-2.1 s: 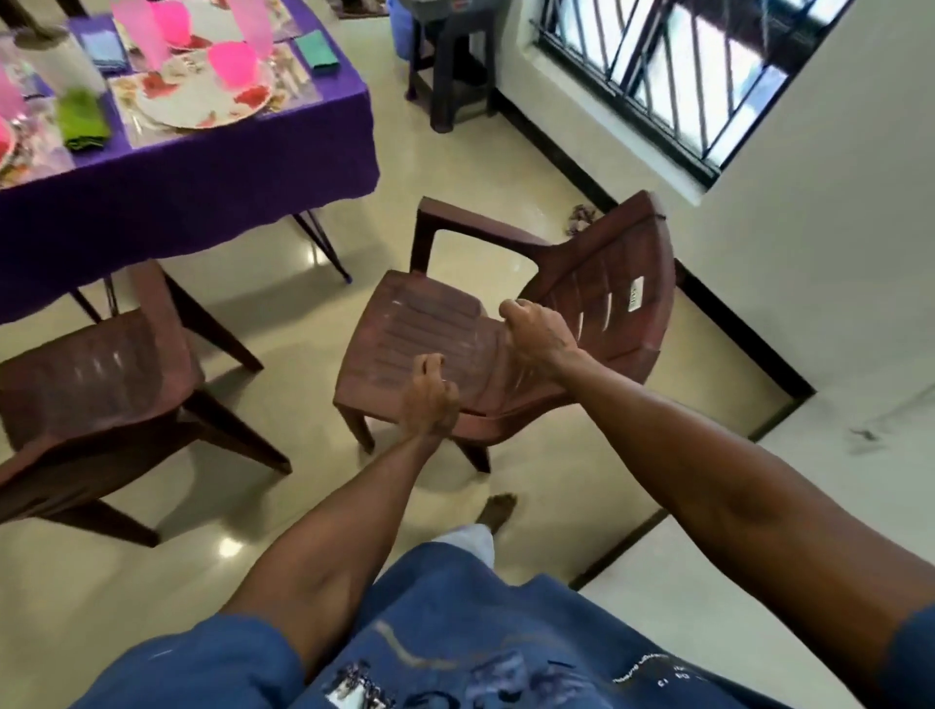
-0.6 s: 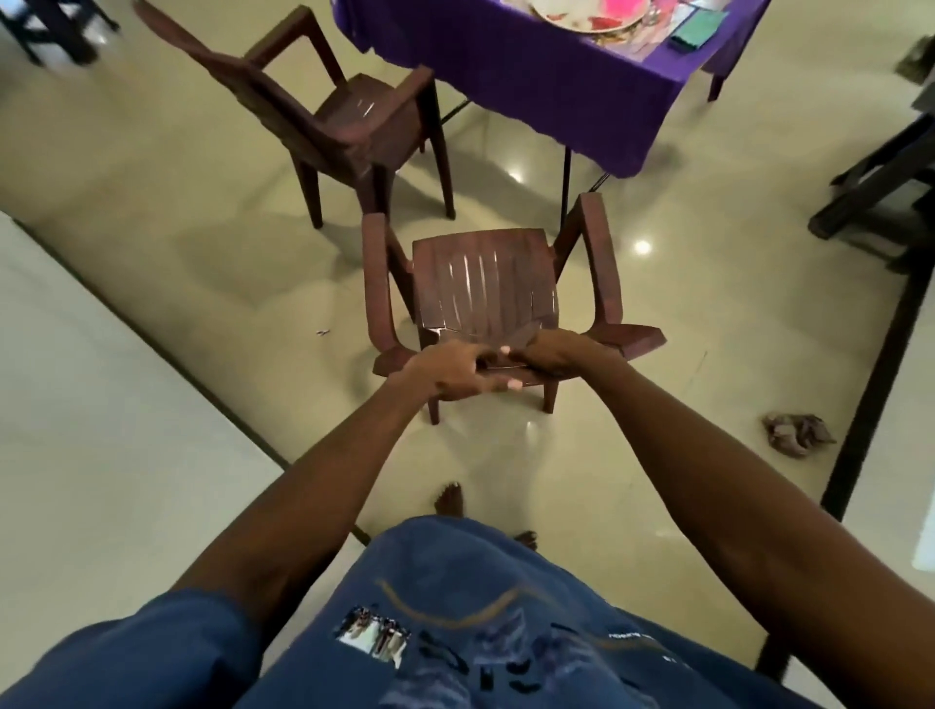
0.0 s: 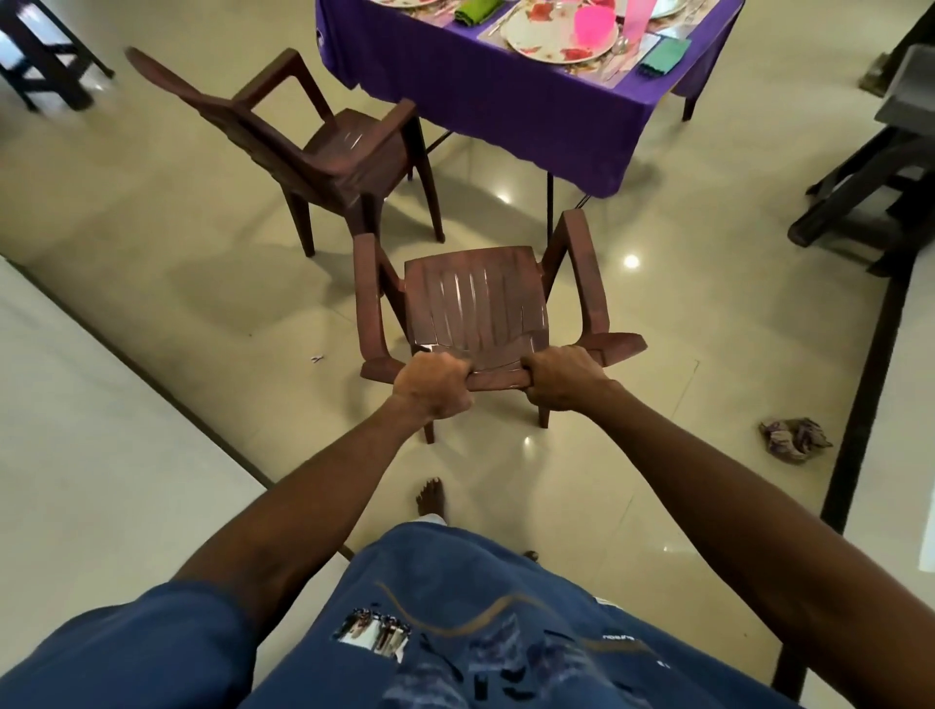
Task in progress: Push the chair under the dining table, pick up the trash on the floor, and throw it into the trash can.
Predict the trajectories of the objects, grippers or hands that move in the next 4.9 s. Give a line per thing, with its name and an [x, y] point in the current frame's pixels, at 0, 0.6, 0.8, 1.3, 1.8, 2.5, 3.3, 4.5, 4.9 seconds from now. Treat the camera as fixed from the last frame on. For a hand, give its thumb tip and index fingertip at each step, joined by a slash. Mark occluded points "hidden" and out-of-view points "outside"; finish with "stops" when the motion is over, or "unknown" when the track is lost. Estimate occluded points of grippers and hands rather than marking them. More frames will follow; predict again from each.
brown plastic armchair: [479, 319] [429, 235] [401, 205] [380, 165] [364, 151] [372, 139] [373, 140] [453, 232] [453, 232]
left hand: [467, 385]/[465, 376] [383, 276]/[387, 275] [358, 246]/[362, 248] [339, 191]/[349, 195] [329, 186]/[335, 188] [349, 164]/[352, 172] [349, 168]/[351, 173] [573, 291]/[576, 291] [672, 216]/[670, 219]
right hand: [523, 377]/[533, 376] [430, 281]/[440, 287] [405, 254]/[411, 259] [375, 209]/[381, 214] [370, 204]/[374, 206] [390, 193]/[393, 194] [391, 199]/[398, 190] [592, 300]/[595, 305] [706, 221]/[705, 227]

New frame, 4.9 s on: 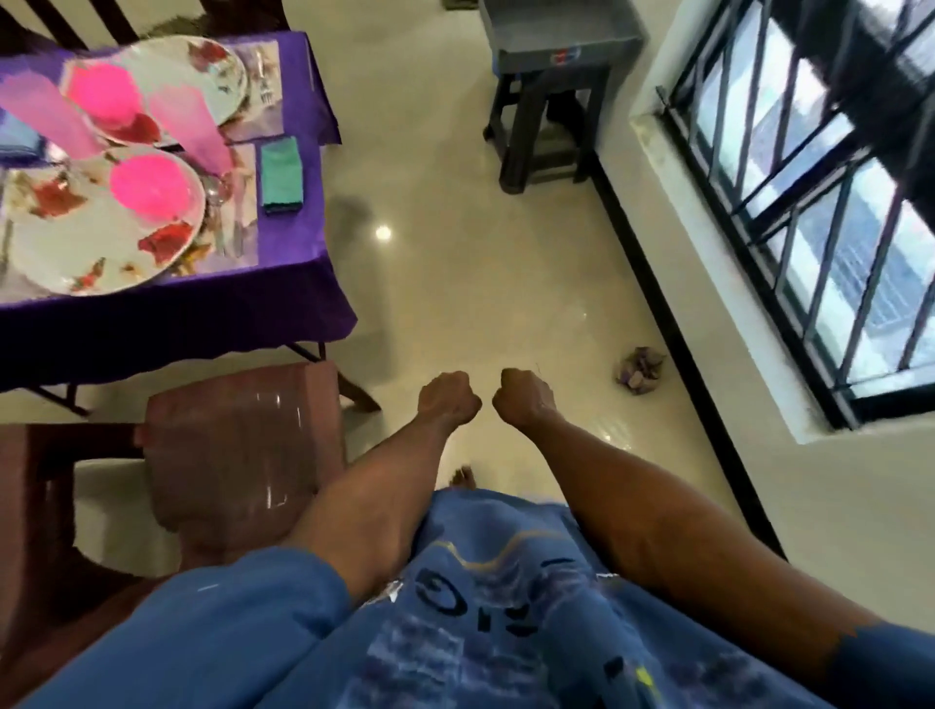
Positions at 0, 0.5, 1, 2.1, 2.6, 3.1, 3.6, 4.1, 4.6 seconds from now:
brown plastic armchair: [241, 15] [241, 15] [241, 15] outside [206, 3] outside outside outside outside
left hand: [465, 400]/[461, 393] [447, 216]/[442, 219] [417, 74]/[410, 82] outside outside outside outside outside outside
right hand: [507, 395]/[507, 390] [495, 193]/[489, 197] [447, 56]/[445, 61] outside outside outside outside outside outside

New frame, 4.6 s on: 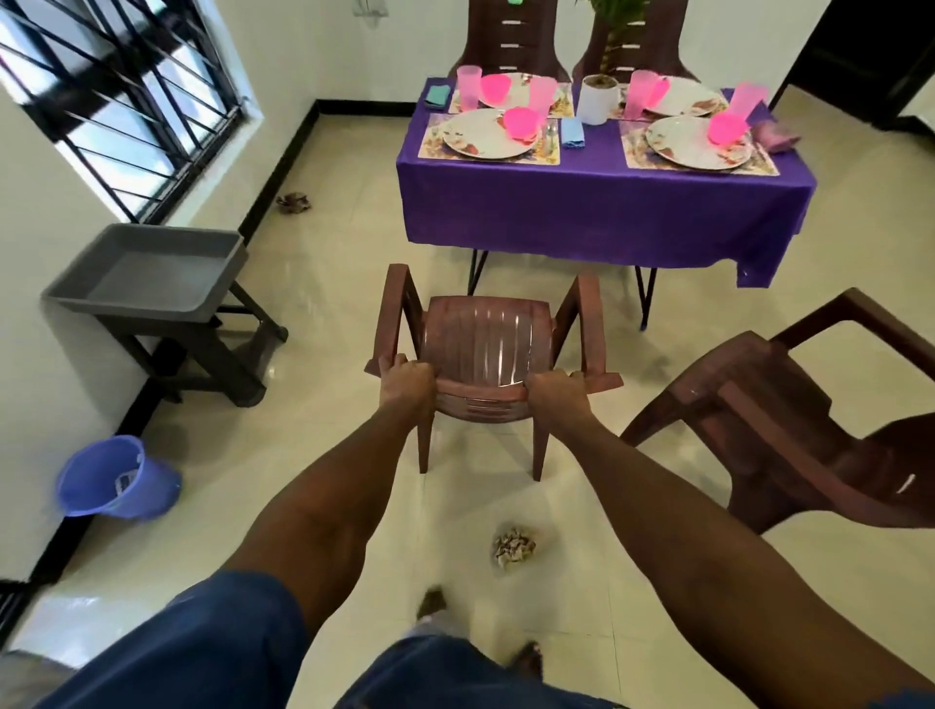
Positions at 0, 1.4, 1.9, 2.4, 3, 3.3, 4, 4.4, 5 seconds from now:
brown plastic armchair: [489, 355] [489, 324] [488, 334] stops
brown plastic armchair: [796, 431] [796, 431] [796, 431] [796, 431] [817, 434] [798, 429] [818, 421] [805, 412] [736, 368]
left hand: [421, 387]/[429, 386] [453, 349]/[451, 313] [638, 432]/[635, 421] outside outside outside outside outside [834, 405]/[830, 404]
right hand: [539, 394]/[533, 393] [513, 368]/[530, 323] [697, 441]/[702, 430] outside outside outside outside outside outside

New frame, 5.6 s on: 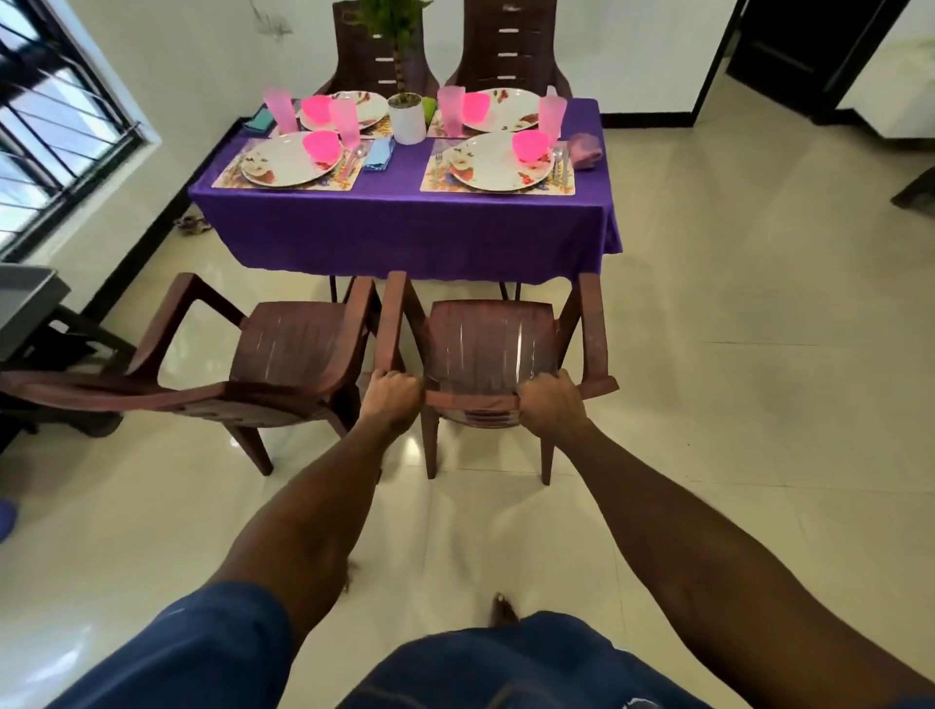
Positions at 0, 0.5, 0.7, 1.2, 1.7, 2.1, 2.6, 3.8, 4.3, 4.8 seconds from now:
brown plastic armchair: [270, 373] [270, 373] [270, 373] [270, 373] [270, 373] [270, 373] [270, 373] [268, 350] [383, 336] [383, 336]
left hand: [418, 393]/[421, 398] [429, 398]/[431, 394] [424, 396]/[427, 389] [407, 397]/[410, 395] [390, 413]/[394, 367] [259, 449]/[254, 397] [166, 452]/[161, 404] [93, 418]/[105, 379] [65, 435]/[73, 374] [156, 591]/[177, 553]
right hand: [527, 400]/[529, 405] [532, 400]/[530, 399] [530, 399]/[524, 393] [511, 412]/[507, 402] [459, 427]/[474, 391] [334, 434]/[341, 392] [273, 426]/[285, 391] [162, 401]/[172, 375] [156, 425]/[160, 371] [242, 580]/[261, 539]

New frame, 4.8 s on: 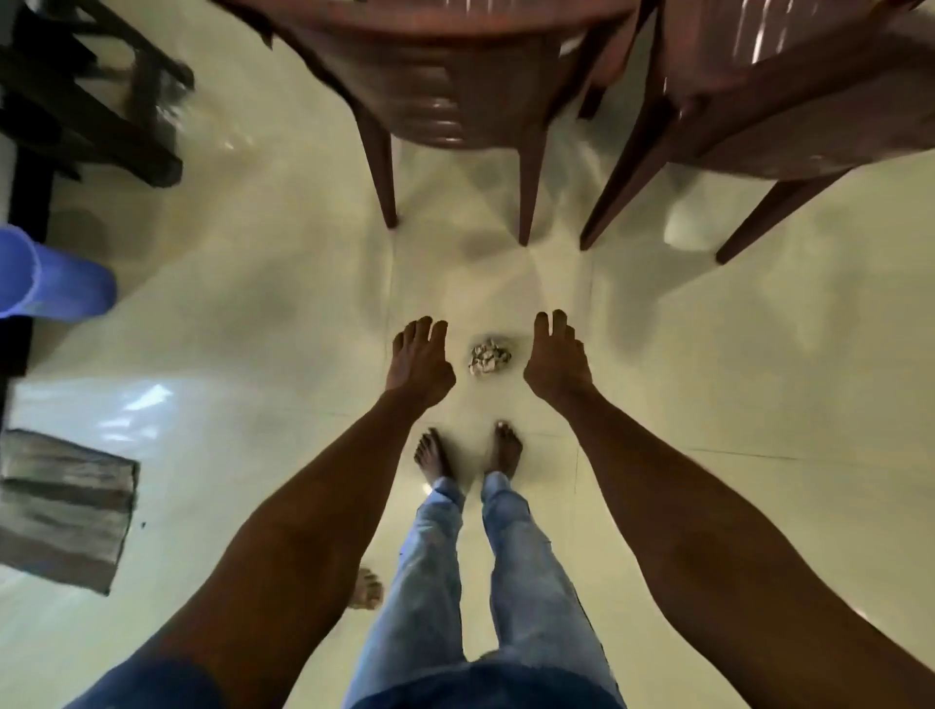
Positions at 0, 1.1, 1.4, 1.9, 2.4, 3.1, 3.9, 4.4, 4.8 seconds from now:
crumpled brown paper scrap: [489, 355] [489, 356] [469, 361] [411, 312] [313, 282] [82, 280] [15, 242] [39, 278] [39, 278]
left hand: [436, 370]/[439, 329] [442, 378]/[444, 366] [424, 382]/[425, 366] [332, 391]/[321, 362] [179, 389]/[170, 370] outside outside outside outside
right hand: [538, 360]/[545, 315] [489, 379]/[482, 363] [466, 369]/[464, 363] [360, 334]/[401, 294] [187, 319]/[230, 291] outside outside outside outside

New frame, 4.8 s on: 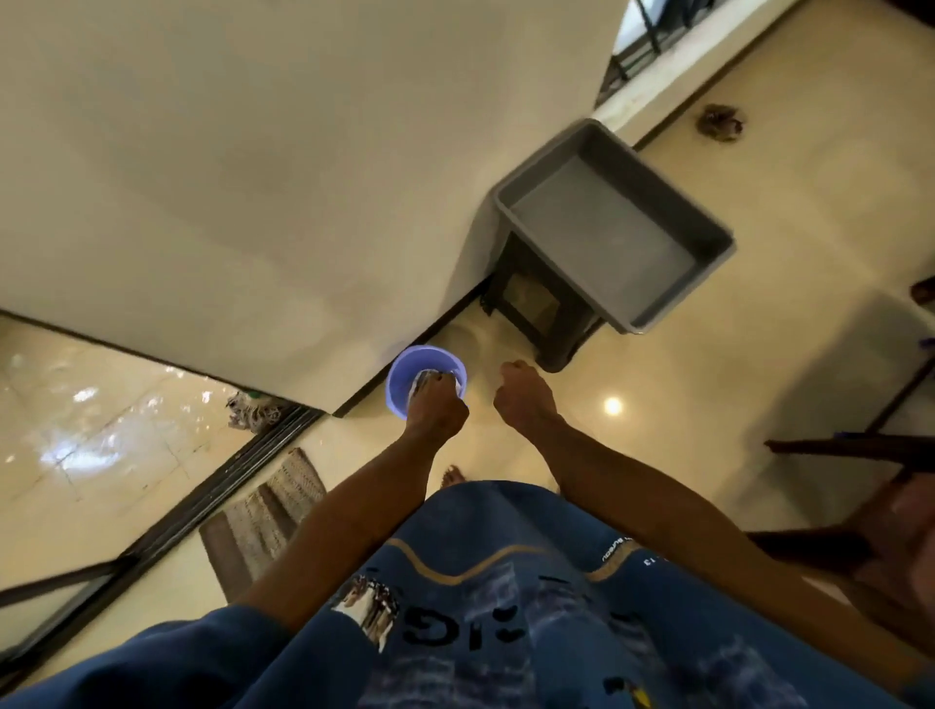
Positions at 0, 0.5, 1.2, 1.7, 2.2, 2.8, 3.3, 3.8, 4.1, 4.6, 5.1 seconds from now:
crumpled brown paper with purple print: [719, 123] [719, 123] [719, 123] [719, 123] [719, 123] [719, 123] [719, 123] [731, 120] [770, 72] outside [884, 67]
left hand: [456, 400]/[452, 386] [688, 377]/[682, 369] [862, 259]/[850, 260] [896, 103]/[884, 109] outside/[910, 3] [840, 7]/[832, 12] [750, 100]/[738, 100] [739, 110]/[731, 114] [785, 48]/[766, 66] outside [929, 50]/[905, 67]
right hand: [501, 388]/[508, 367] [753, 381]/[744, 377] outside/[934, 278] outside outside [907, 1]/[895, 9] [791, 85]/[791, 84] [769, 105]/[769, 106] [810, 58]/[809, 60] outside outside

